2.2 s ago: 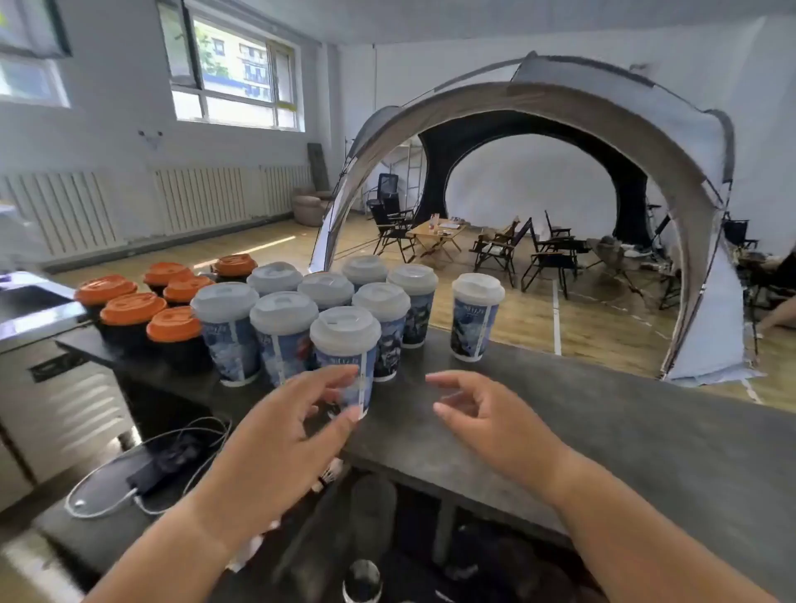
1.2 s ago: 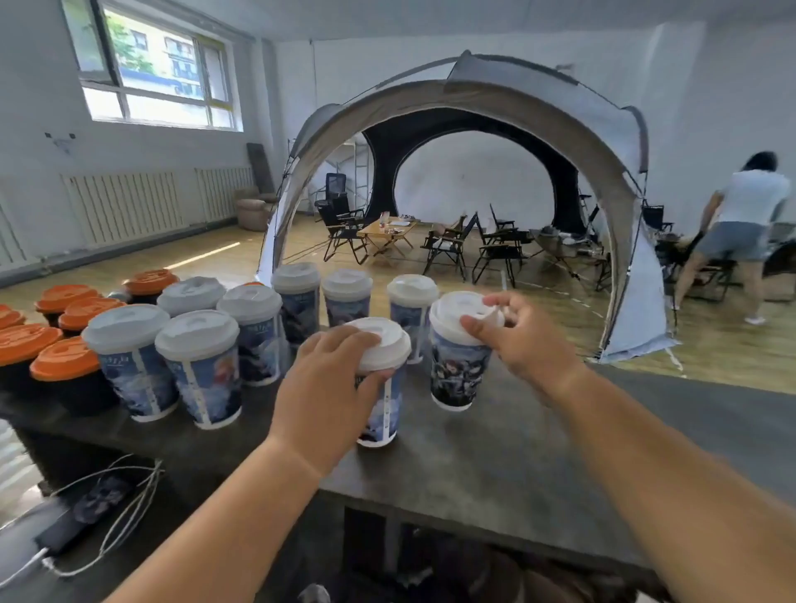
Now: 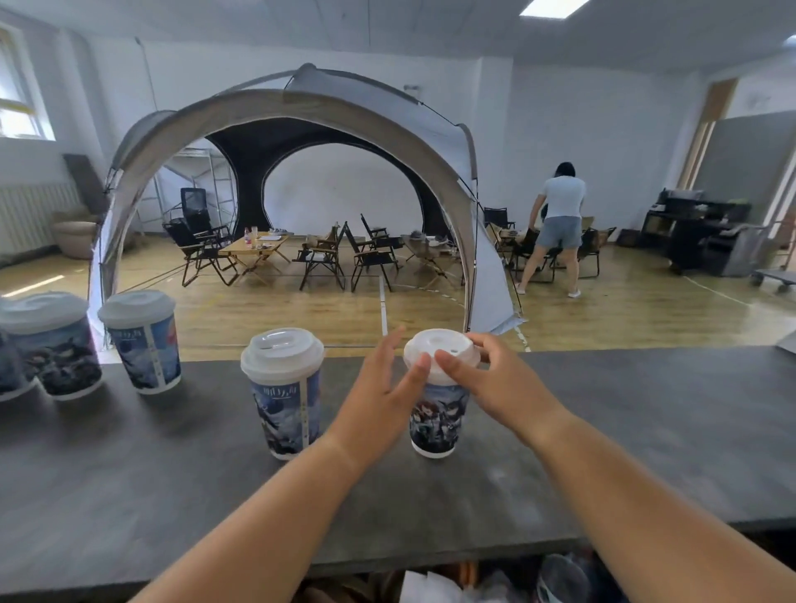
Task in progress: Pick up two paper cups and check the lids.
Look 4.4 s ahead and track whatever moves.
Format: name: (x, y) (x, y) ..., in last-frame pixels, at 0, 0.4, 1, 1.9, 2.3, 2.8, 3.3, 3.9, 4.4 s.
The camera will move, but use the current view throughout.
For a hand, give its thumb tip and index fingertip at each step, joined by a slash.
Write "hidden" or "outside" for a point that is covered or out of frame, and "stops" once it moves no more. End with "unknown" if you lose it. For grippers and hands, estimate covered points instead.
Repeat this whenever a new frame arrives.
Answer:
blue illustrated paper cup with white lid: (438, 393) (438, 393) (443, 395) (451, 394) (452, 393) (451, 396) (452, 396) (452, 399) (452, 402)
left hand: (438, 353)/(415, 326) (432, 359)/(427, 340) (431, 354)/(427, 334) (432, 353)/(415, 331) (437, 354)/(412, 332) (416, 344)/(413, 332) (423, 338)/(435, 336) (416, 349)/(436, 339) (426, 353)/(443, 357)
right hand: (436, 349)/(453, 336) (454, 335)/(442, 340) (476, 333)/(455, 333) (463, 352)/(472, 334) (467, 334)/(466, 344) (469, 335)/(463, 339) (458, 329)/(458, 328) (467, 330)/(467, 333) (473, 342)/(450, 336)

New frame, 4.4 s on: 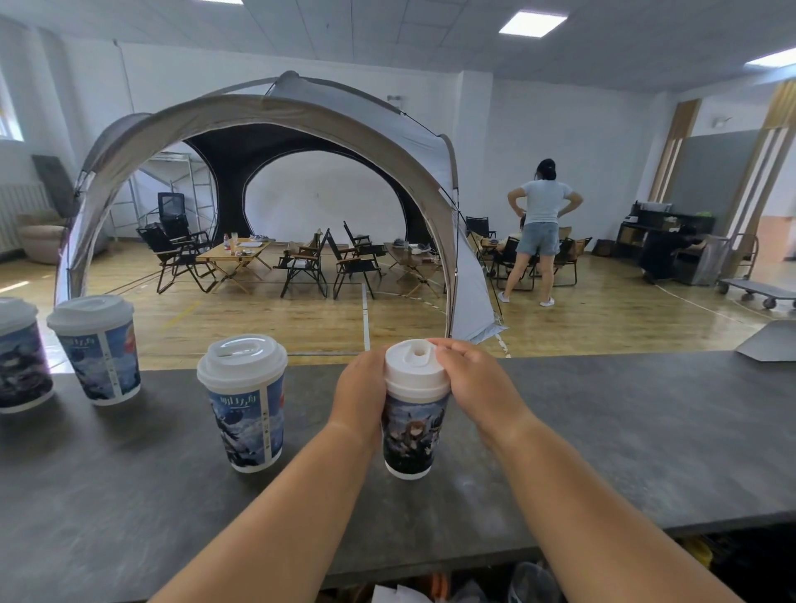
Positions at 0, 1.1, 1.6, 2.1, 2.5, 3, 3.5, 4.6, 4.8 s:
blue illustrated paper cup with white lid: (414, 409) (417, 417) (472, 295) (452, 268) (477, 251) (456, 242) (480, 234) (432, 275) (478, 244)
left hand: (392, 360)/(410, 364) (404, 355)/(419, 358) (420, 301)/(447, 310) (464, 309)/(451, 285) (435, 291)/(504, 298) (470, 280)/(441, 264) (450, 253)/(516, 262) (420, 318)/(410, 278) (377, 311)/(469, 295)
right hand: (439, 348)/(417, 342) (435, 354)/(438, 334) (522, 205)/(485, 210) (500, 155)/(462, 178) (529, 139)/(459, 157) (491, 119)/(466, 139) (515, 136)/(442, 179) (456, 121)/(439, 181) (516, 117)/(429, 162)

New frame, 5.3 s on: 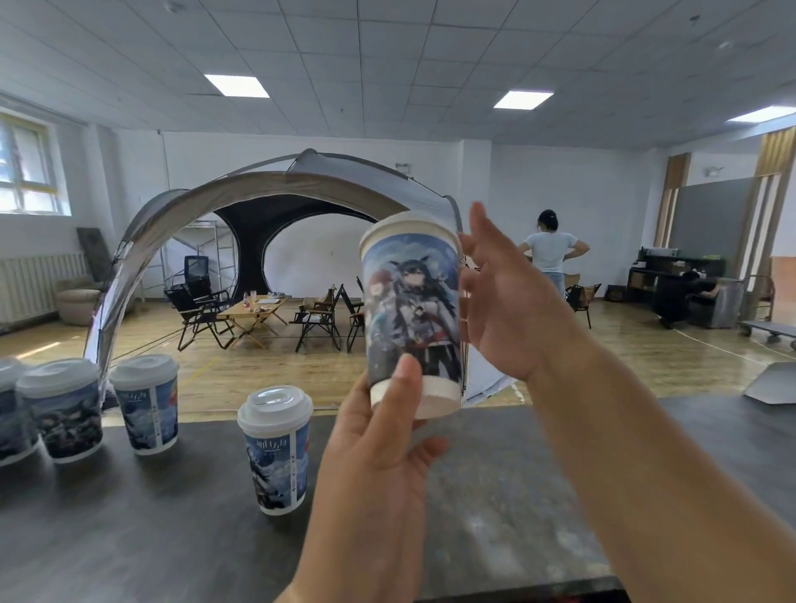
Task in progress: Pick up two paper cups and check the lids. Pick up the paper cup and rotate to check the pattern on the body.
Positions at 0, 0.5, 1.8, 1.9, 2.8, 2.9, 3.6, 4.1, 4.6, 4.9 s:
blue illustrated paper cup with white lid: (276, 450) (276, 450) (276, 450) (276, 450) (276, 450) (276, 450) (276, 450) (276, 450) (312, 435) (333, 432)
blue illustrated paper cup with white lid: (414, 316) (385, 281) (695, 373) (743, 372) (765, 356) (765, 357) (740, 327) hidden hidden hidden
left hand: (443, 363)/(422, 352) (372, 349)/(415, 334) (663, 448)/(630, 392) (710, 440)/(686, 397) (760, 396)/(733, 376) (759, 397)/(730, 376) (565, 390)/(556, 358) (272, 411)/(276, 386) (301, 393)/(299, 371) (306, 387)/(320, 375)
right hand: (464, 204)/(422, 244) (429, 211)/(382, 228) (660, 402)/(649, 366) (704, 406)/(697, 368) (735, 379)/(744, 363) (736, 379)/(746, 364) (567, 391)/(560, 372) (321, 397)/(321, 388) (327, 391)/(330, 384) (349, 385)/(348, 384)

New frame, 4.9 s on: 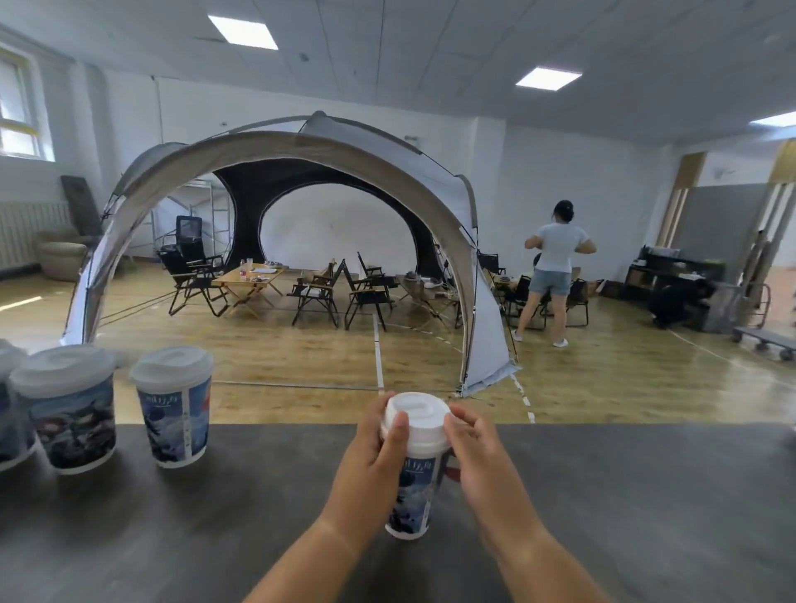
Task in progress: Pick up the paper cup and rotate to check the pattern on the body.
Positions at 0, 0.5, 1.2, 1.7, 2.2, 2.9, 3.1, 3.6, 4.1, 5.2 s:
blue illustrated paper cup with white lid: (414, 464) (418, 466) (420, 464) (420, 466) (423, 466) (415, 470) (417, 468) (415, 473) (417, 477) (415, 488)
left hand: (404, 417)/(406, 394) (392, 408)/(413, 400) (394, 413)/(412, 402) (395, 411)/(410, 395) (398, 414)/(401, 393) (385, 406)/(408, 397) (382, 410)/(405, 400) (393, 409)/(414, 400) (392, 411)/(405, 402) (398, 407)/(411, 405)
right hand: (447, 413)/(440, 408) (417, 401)/(396, 411) (452, 416)/(438, 399) (440, 425)/(442, 396) (437, 424)/(444, 410) (442, 418)/(423, 407) (430, 408)/(440, 398) (440, 411)/(419, 395) (445, 415)/(426, 408) (401, 486)/(426, 411)

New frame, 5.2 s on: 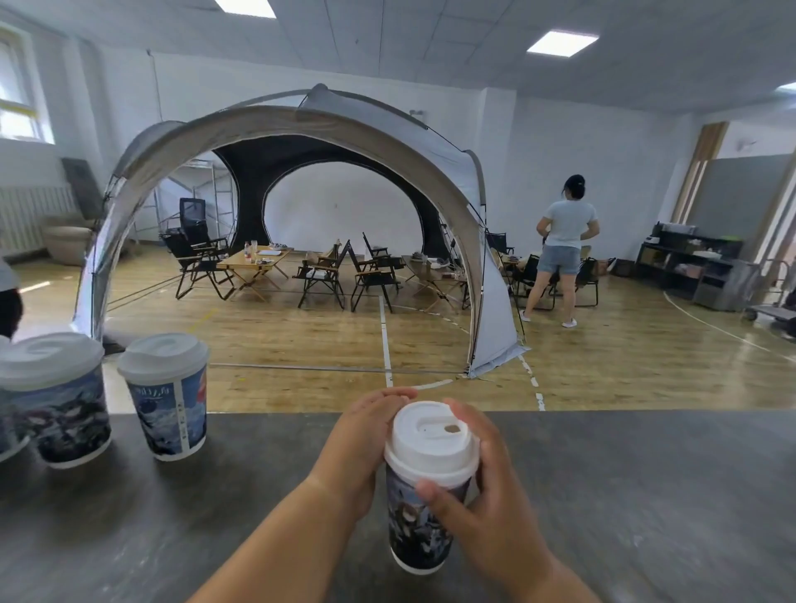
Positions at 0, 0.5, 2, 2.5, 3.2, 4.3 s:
blue illustrated paper cup with white lid: (427, 486) (527, 287) (507, 249) (479, 267) (479, 260) (483, 241)
left hand: (407, 400)/(421, 397) (473, 321)/(515, 326) (445, 316)/(506, 324) (514, 364)/(431, 298) (500, 372)/(423, 306) (471, 375)/(475, 347)
right hand: (412, 492)/(438, 405) (546, 209)/(474, 227) (526, 188)/(435, 214) (467, 197)/(457, 204) (467, 209)/(463, 198) (495, 176)/(403, 206)

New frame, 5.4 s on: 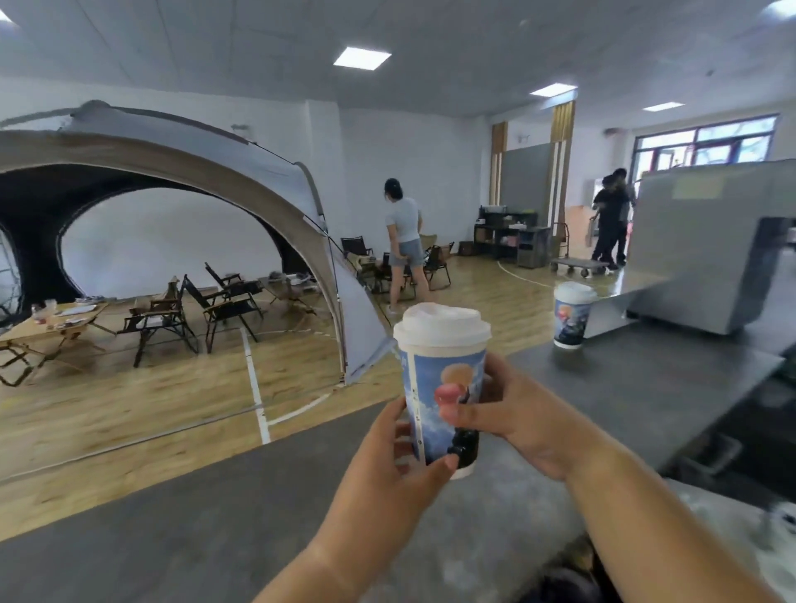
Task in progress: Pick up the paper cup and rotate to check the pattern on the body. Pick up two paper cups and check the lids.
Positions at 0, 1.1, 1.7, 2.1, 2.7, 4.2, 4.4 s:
blue illustrated paper cup with white lid: (443, 392) (638, 311) (620, 311) hidden hidden hidden hidden
blue illustrated paper cup with white lid: outside outside outside outside outside (187, 534) (189, 530)
left hand: (456, 460)/(434, 405) (629, 358)/(607, 341) (422, 390)/(414, 365) outside outside outside (12, 586)/outside
right hand: (444, 421)/(442, 377) (615, 331)/(624, 317) (469, 368)/(469, 356) outside outside (167, 528)/(196, 433) (160, 524)/(201, 417)

